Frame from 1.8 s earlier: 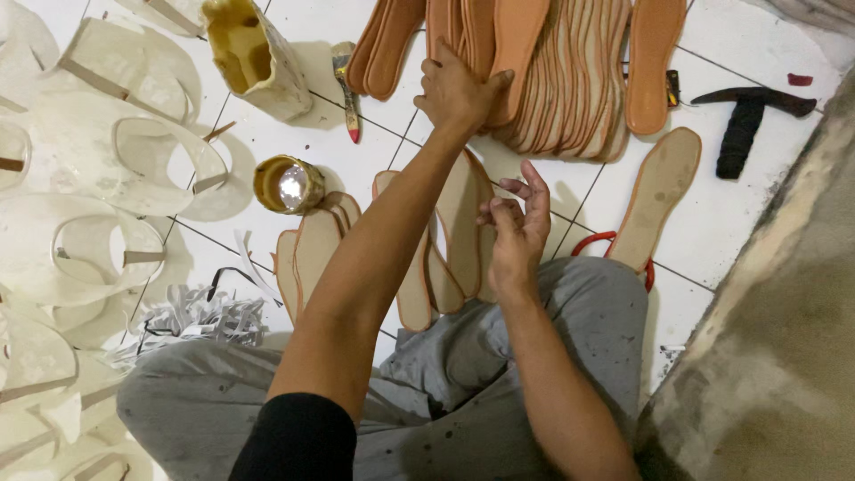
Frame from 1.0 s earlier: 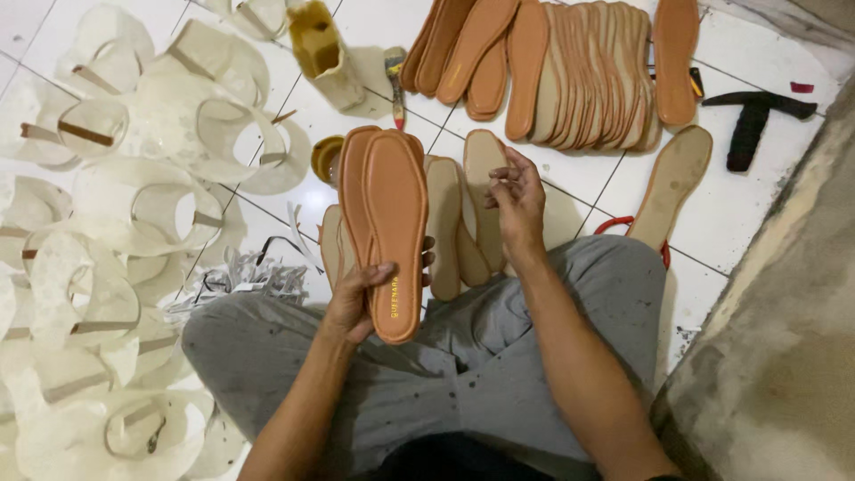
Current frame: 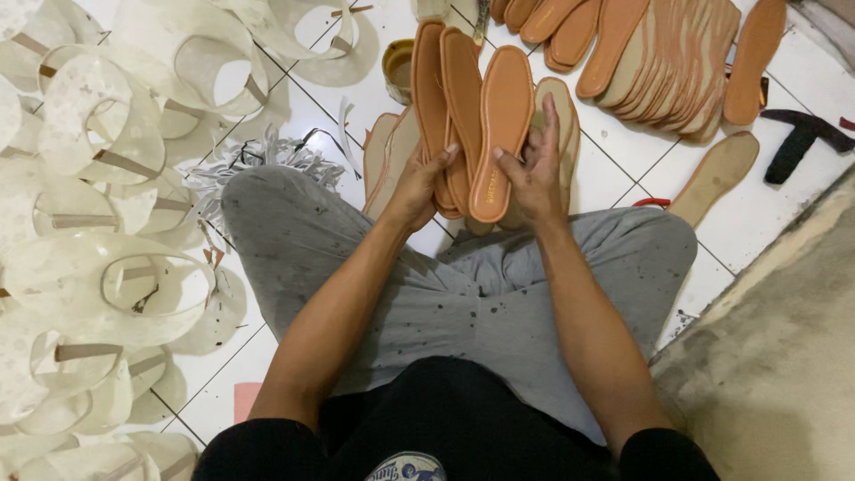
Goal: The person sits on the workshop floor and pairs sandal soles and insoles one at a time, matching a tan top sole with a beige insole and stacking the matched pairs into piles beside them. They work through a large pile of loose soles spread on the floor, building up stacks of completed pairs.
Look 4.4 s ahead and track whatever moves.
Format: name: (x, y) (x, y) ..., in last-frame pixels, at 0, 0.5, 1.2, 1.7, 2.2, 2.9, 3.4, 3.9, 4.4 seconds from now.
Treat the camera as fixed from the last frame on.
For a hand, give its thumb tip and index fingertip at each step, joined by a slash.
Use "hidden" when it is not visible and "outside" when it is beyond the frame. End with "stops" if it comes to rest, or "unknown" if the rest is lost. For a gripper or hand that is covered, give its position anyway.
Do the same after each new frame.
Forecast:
bunch of tan and beige insoles: (468, 127) (481, 121) (472, 131) (494, 131) (555, 115) (455, 127) (455, 152) (451, 138) (451, 136)
left hand: (452, 148)/(453, 124) (445, 147)/(449, 133) (440, 140)/(470, 142) (456, 162)/(462, 137) (428, 146)/(432, 126) (445, 147)/(449, 129) (417, 138)/(452, 132) (445, 148)/(450, 137) (445, 153)/(446, 140)
right hand: (497, 155)/(550, 99) (489, 159)/(586, 91) (491, 178)/(542, 92) (487, 164)/(575, 94) (559, 126)/(607, 91) (457, 181)/(493, 118) (456, 172)/(505, 104) (456, 179)/(531, 103) (456, 171)/(530, 101)

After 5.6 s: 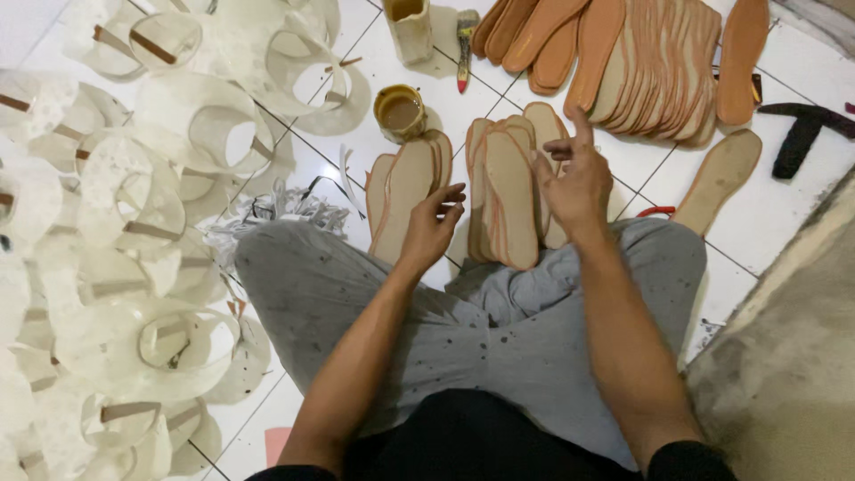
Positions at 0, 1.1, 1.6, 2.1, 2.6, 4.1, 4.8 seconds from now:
bunch of tan and beige insoles: (500, 29) outside (565, 19) (544, 12) (448, 195) (487, 192) (451, 188)
left hand: (459, 206)/(462, 185) (499, 4)/(481, 4) (542, 85)/(507, 22) (505, 69)/(504, 66) (426, 218)/(425, 206) (487, 198)/(466, 156) (462, 184)/(460, 169)
right hand: (536, 158)/(576, 105) (563, 133)/(612, 98) (560, 129)/(609, 93) (558, 122)/(603, 90) (564, 110)/(594, 67) (503, 180)/(568, 123) (482, 195)/(501, 140)

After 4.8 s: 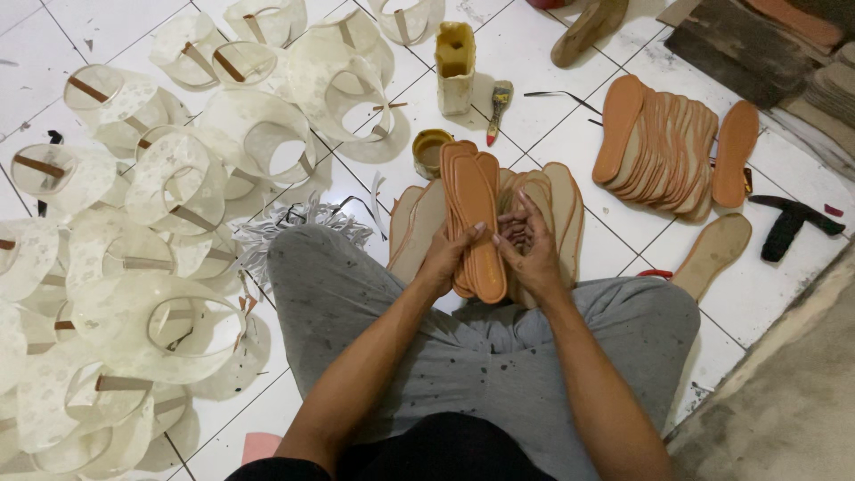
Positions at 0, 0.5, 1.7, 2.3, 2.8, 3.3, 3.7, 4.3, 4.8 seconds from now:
bunch of tan and beige insoles: (473, 220) (477, 221) (485, 213) (481, 205) (495, 201) (463, 203) (482, 206) (504, 209) (461, 214)
left hand: (477, 225)/(476, 212) (483, 229)/(479, 212) (482, 228)/(479, 207) (482, 233)/(470, 210) (472, 223)/(478, 198) (467, 226)/(471, 211) (462, 224)/(472, 213) (479, 230)/(457, 192) (469, 224)/(481, 222)
right hand: (494, 237)/(519, 190) (498, 236)/(521, 192) (491, 245)/(529, 188) (512, 228)/(569, 183) (476, 250)/(541, 191) (484, 237)/(524, 194) (474, 243)/(555, 194) (504, 229)/(568, 194) (489, 235)/(543, 188)

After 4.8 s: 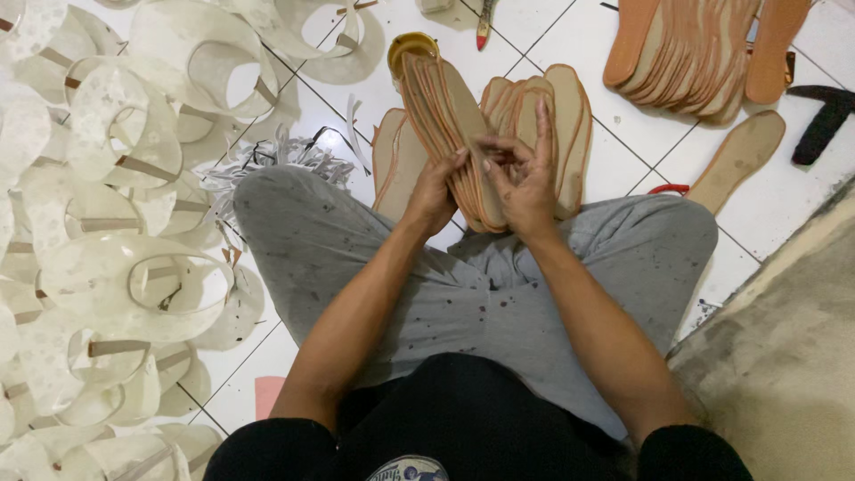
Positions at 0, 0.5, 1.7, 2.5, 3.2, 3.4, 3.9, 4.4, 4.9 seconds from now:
bunch of tan and beige insoles: (452, 138) (447, 135) (437, 129) (445, 130) (467, 138) (447, 134) (426, 129) (445, 134) (436, 133)
beige insole with tan edge: hidden (510, 126) (581, 103) (593, 116) (593, 111) (593, 111) (593, 111) hidden hidden
beige insole with tan edge: hidden hidden hidden hidden hidden hidden (614, 116) (590, 102) (590, 102)
beige insole with tan edge: hidden hidden hidden hidden hidden hidden hidden (528, 123) (525, 145)
left hand: (461, 148)/(475, 144) (455, 151)/(464, 148) (450, 149)/(454, 139) (452, 152)/(456, 141) (482, 167)/(473, 152) (463, 157)/(455, 146) (439, 138)/(464, 123) (467, 156)/(463, 140) (458, 154)/(444, 136)
right hand: (484, 160)/(544, 99) (526, 141)/(566, 100) (599, 128)/(649, 91) (568, 144)/(660, 89) (507, 152)/(554, 98) (511, 152)/(560, 99) (592, 140)/(680, 91) (515, 152)/(584, 95) (509, 178)/(566, 104)

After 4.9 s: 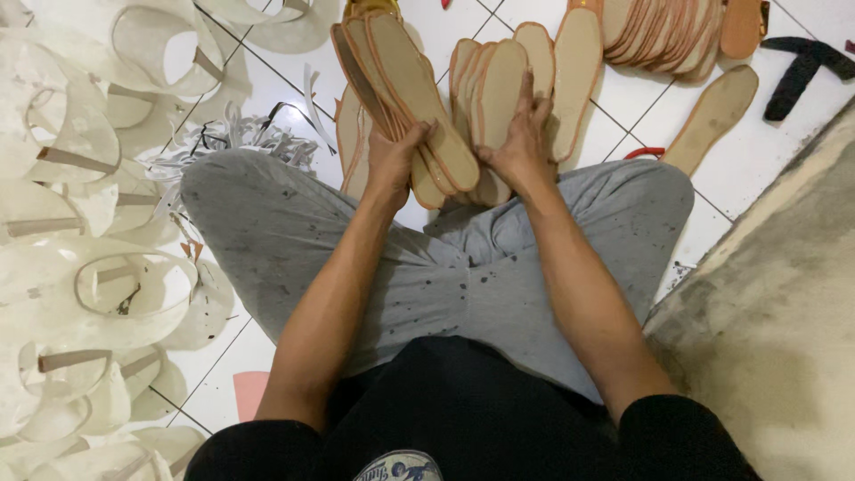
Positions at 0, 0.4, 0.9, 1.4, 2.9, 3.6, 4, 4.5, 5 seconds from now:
bunch of tan and beige insoles: (403, 104) (383, 93) (395, 101) (379, 95) (370, 88) (282, 81) (233, 74) (252, 90) (393, 120)
beige insole with tan edge: (498, 114) (549, 79) (570, 64) (575, 77) stops
left hand: (428, 126)/(412, 107) (413, 119)/(392, 96) (424, 117)/(416, 101) (399, 113)/(395, 99) (383, 113)/(379, 89) (234, 134)/(303, 70) (202, 145)/(273, 80) (251, 156)/(297, 88) (407, 160)/(403, 132)
right hand: (483, 148)/(538, 66) (522, 119)/(601, 50) (538, 102)/(633, 38) (497, 110)/(539, 59) (435, 161)/(456, 87) (460, 144)/(519, 68) (459, 154)/(516, 72) (451, 141)/(518, 85) (467, 123)/(469, 89)

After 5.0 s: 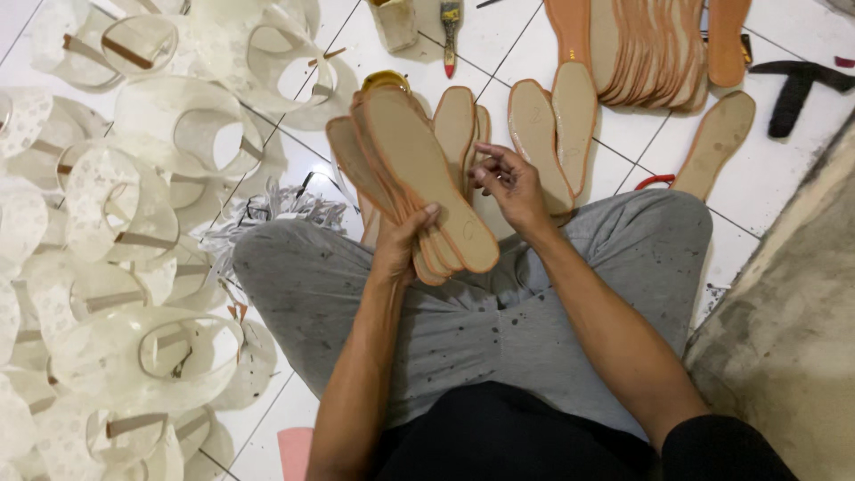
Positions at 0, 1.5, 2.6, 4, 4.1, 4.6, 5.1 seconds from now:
bunch of tan and beige insoles: (412, 176) (394, 166) (387, 169) (383, 180) (385, 180) (400, 174) (392, 175)
beige insole with tan edge: (537, 140) (537, 140) (524, 111) hidden hidden hidden hidden
beige insole with tan edge: hidden (461, 140) (465, 169) hidden hidden hidden hidden
left hand: (427, 210)/(422, 186) (421, 187)/(410, 169) (398, 186)/(388, 166) (397, 186)/(394, 170) (393, 188)/(394, 170) (424, 192)/(411, 174) (399, 184)/(413, 166)
right hand: (479, 171)/(478, 142) (474, 177)/(502, 117) (548, 142)/(528, 136) (539, 143)/(521, 139) (539, 145)/(522, 145) (470, 173)/(487, 131) (536, 141)/(511, 132)

